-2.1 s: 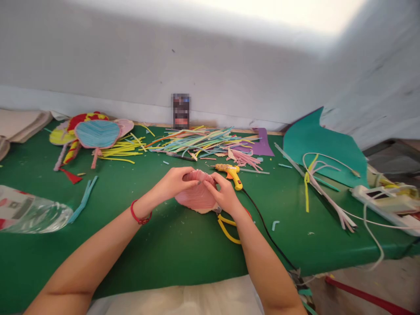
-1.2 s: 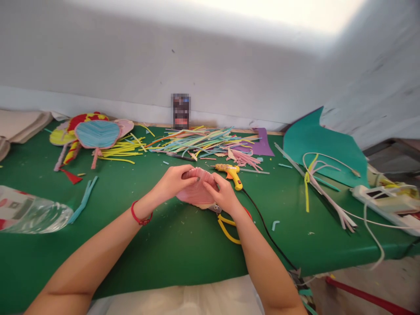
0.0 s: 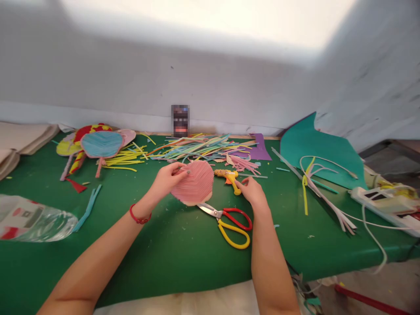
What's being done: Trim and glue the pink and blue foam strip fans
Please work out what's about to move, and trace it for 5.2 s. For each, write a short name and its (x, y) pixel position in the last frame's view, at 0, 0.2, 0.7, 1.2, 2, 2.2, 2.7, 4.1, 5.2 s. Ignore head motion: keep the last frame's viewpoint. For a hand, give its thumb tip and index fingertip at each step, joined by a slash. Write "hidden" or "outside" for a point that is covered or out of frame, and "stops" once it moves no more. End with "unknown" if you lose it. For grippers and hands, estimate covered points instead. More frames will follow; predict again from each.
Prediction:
pink foam strip fan: (193, 183) (190, 179) (187, 179) (184, 192) (179, 177) (174, 174) (173, 174) (204, 168) (186, 165)
yellow hot glue gun: (230, 178) (229, 177) (235, 177) (222, 211) stops
left hand: (190, 171)/(188, 169) (187, 168)/(186, 167) (183, 164)/(183, 166) (168, 164)/(181, 169) (174, 177)/(177, 172) (168, 174)/(172, 169) (163, 174)/(167, 169) (152, 166)/(160, 168) (169, 175)/(171, 161)
right hand: (235, 180)/(240, 183) (231, 187)/(234, 187) (239, 184)/(242, 184) (203, 177)/(200, 178) (204, 178)/(204, 172) (216, 198)/(215, 195) (229, 215)/(228, 211) (214, 162)/(213, 165) (199, 164)/(198, 169)

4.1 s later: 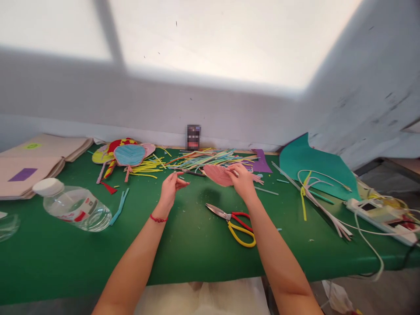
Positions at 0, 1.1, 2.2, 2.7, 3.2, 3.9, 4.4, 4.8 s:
pink foam strip fan: (219, 175) (206, 172) (230, 166) (233, 152) (223, 161) (218, 201) (213, 200) (239, 151)
left hand: (179, 172)/(183, 175) (193, 179)/(192, 169) (180, 174)/(181, 174) (173, 174)/(177, 175) stops
right hand: (226, 171)/(226, 173) (216, 171)/(215, 175) (231, 166)/(233, 170) (228, 163)/(231, 168) (225, 169)/(231, 174) (224, 184)/(229, 187) (223, 192)/(230, 193) (235, 164)/(237, 166)

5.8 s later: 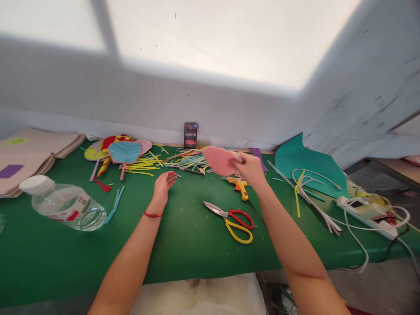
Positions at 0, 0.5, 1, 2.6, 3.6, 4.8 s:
pink foam strip fan: (221, 161) (246, 152) (218, 227) hidden (214, 194) (208, 148)
left hand: (169, 173)/(173, 173) (170, 173)/(174, 173) (169, 173)/(173, 173) (162, 172)/(167, 171) (162, 172)/(166, 171) (151, 171)/(157, 169)
right hand: (230, 161)/(237, 168) (241, 166)/(242, 168) (225, 198)/(227, 200) unknown

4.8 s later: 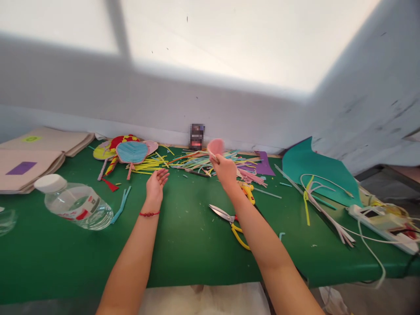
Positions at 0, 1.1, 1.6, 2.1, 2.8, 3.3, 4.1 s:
pink foam strip fan: (216, 150) (186, 237) (219, 159) (202, 177) (200, 181) (192, 163) (198, 166)
red and yellow handled scissors: (234, 223) (234, 223) (234, 223) (234, 223) (237, 224) (239, 220) (228, 188)
left hand: (158, 172)/(164, 170) (156, 172)/(162, 171) (191, 174)/(200, 178) (201, 180)/(198, 176) (196, 178)/(193, 175) (188, 161)/(185, 158) (197, 161)/(194, 159)
right hand: (212, 161)/(213, 166) (188, 204)/(192, 203) (226, 168)/(225, 164) (216, 188)/(214, 187) (245, 233)/(240, 220) (243, 225)/(238, 216) (226, 189)/(221, 183)

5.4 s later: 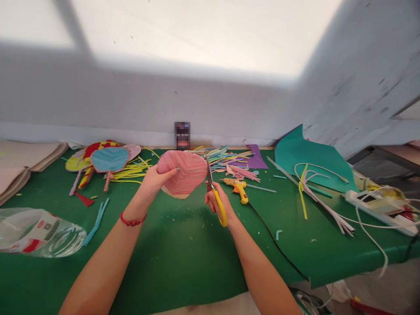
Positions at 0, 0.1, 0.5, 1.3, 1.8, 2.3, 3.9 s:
pink foam strip fan: (182, 173) (181, 174) (179, 176) (179, 176) (170, 162) (173, 168) (180, 180)
left hand: (179, 169)/(176, 165) (180, 169)/(176, 165) (179, 169)/(175, 164) (178, 169)/(174, 165) (163, 161)/(163, 156) (165, 163)/(167, 158) (176, 171)/(177, 169)

